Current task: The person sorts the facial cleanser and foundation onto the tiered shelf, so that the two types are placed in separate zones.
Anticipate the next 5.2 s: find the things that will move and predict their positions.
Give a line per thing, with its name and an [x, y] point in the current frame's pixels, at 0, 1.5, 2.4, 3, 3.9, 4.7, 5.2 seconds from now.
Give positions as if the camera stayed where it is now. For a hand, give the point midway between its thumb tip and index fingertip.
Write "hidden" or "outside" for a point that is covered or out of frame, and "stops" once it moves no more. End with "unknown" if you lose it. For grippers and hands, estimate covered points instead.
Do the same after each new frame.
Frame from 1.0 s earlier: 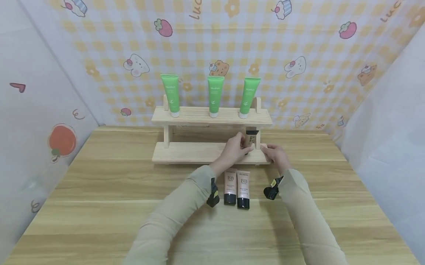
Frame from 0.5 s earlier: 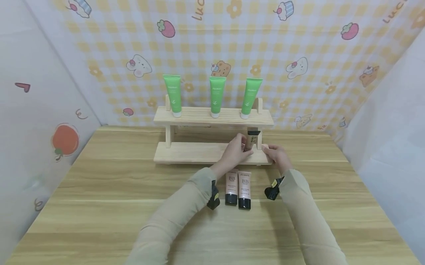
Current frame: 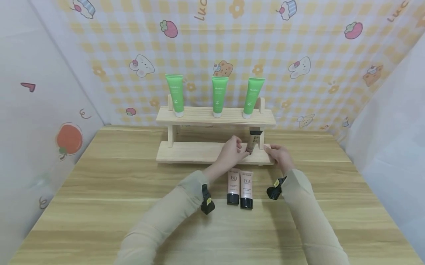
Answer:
pink BB cream tube with black cap: [234, 187] [234, 185] [233, 183] [225, 165] [218, 140] stops
left hand: [244, 148] [236, 187] [233, 189] [224, 167] [216, 141] [212, 143] [215, 155]

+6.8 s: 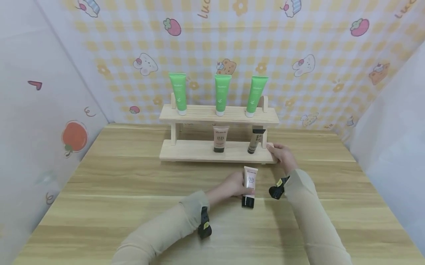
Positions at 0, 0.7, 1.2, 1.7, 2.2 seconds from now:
pink BB cream tube with black cap: [250, 186] [240, 180] [212, 163] [193, 147] [184, 138]
left hand: [251, 190] [239, 184] [210, 166] [191, 150] [181, 140]

